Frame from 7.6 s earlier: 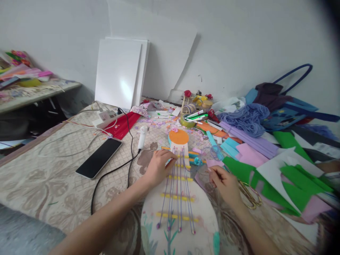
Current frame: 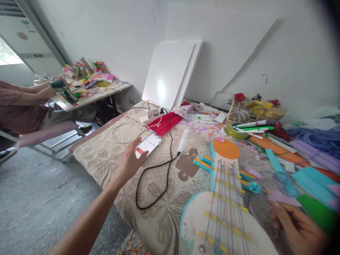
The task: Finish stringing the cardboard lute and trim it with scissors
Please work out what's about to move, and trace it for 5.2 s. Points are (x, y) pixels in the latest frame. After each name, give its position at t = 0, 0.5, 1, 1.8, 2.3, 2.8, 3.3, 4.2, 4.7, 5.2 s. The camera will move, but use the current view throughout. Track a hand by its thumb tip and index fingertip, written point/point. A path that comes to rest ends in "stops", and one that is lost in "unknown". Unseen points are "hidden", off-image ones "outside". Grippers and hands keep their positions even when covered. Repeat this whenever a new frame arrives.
thin clear thread: hidden hidden hidden (252, 186) hidden hidden hidden hidden hidden (262, 186)
left hand: (147, 152)/(144, 141) (187, 162)/(191, 162) (202, 169)/(204, 169) (221, 169)/(225, 168) (224, 167)/(228, 167) (209, 167)/(213, 166) (149, 153)/(141, 139) (151, 153)/(144, 135) (151, 144)/(148, 139) (190, 159)/(190, 158)

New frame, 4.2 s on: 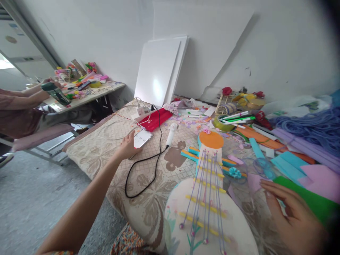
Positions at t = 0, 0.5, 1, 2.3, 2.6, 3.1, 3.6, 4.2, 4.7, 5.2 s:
thin clear thread: hidden hidden (237, 169) (240, 169) (238, 168) (238, 168) (236, 168) (235, 168) (245, 160) (249, 164)
left hand: (141, 148)/(134, 131) (139, 139)/(137, 134) (173, 150)/(174, 149) (243, 167)/(237, 170) (239, 166)/(236, 168) (240, 166)/(238, 170) (237, 166)/(236, 170) (236, 167)/(237, 170) (222, 154)/(217, 155) (208, 147)/(206, 144)

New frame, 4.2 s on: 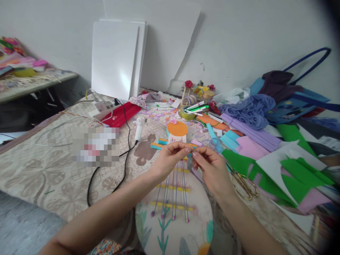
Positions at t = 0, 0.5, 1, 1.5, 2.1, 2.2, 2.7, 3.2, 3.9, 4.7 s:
gold-handled scissors: (240, 181) (240, 181) (240, 181) (243, 182) (256, 177) (258, 176) (222, 161) (200, 144) (206, 139) (199, 138)
thin clear thread: (192, 150) (199, 142) (204, 145) hidden hidden hidden hidden hidden hidden hidden
left hand: (192, 149)/(193, 151) (181, 140)/(178, 142) (172, 136)/(171, 134) (170, 137)/(171, 135) (168, 136)/(170, 135) (170, 138)/(172, 137) (184, 155)/(187, 160) (190, 164)/(190, 168) (199, 172)/(193, 171) (200, 171)/(198, 172)
right hand: (193, 153)/(194, 155) (218, 148)/(216, 156) (240, 163)/(239, 160) (234, 179)/(241, 180) unknown

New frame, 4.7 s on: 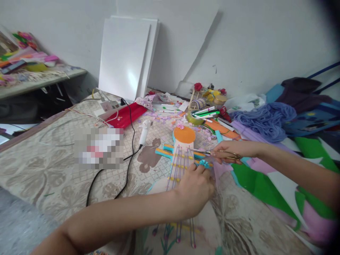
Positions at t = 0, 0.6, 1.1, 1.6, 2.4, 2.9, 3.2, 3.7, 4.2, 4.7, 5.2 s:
gold-handled scissors: (214, 154) (212, 151) (211, 149) (220, 155) (238, 166) (335, 137) (241, 163) (249, 174) stops
thin clear thread: hidden hidden hidden hidden (225, 172) hidden hidden hidden (188, 144) stops
left hand: (209, 186)/(206, 186) (208, 186)/(206, 188) (212, 188)/(206, 189) (212, 191)/(206, 190) (219, 185)/(224, 183) (208, 148)/(211, 141) (186, 140)/(189, 139) (183, 142)/(187, 143) (180, 143)/(187, 143) stops
right hand: (209, 156)/(220, 164) (208, 154)/(221, 160) (207, 156)/(223, 156) unknown

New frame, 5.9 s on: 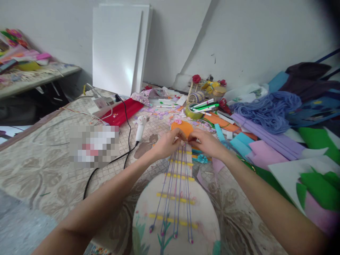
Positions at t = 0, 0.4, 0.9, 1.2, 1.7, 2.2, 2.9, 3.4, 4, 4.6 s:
thin clear thread: (186, 140) (186, 140) (186, 140) (186, 140) (186, 140) (186, 140) (186, 140) (186, 141) (187, 138) (195, 153)
left hand: (178, 141)/(185, 140) (178, 141)/(185, 140) (178, 141)/(185, 140) (178, 141)/(185, 140) (178, 141)/(185, 140) (178, 142)/(185, 141) (178, 142)/(185, 141) (178, 142)/(186, 141) (175, 139)/(183, 137) (164, 143)/(167, 139)
right hand: (192, 141)/(189, 144) (192, 141)/(189, 144) (191, 141)/(189, 144) (190, 142)/(188, 144) (190, 142)/(188, 144) (189, 142)/(189, 144) (189, 142)/(188, 144) (189, 143)/(188, 144) (196, 139)/(192, 142) (223, 167)/(217, 167)

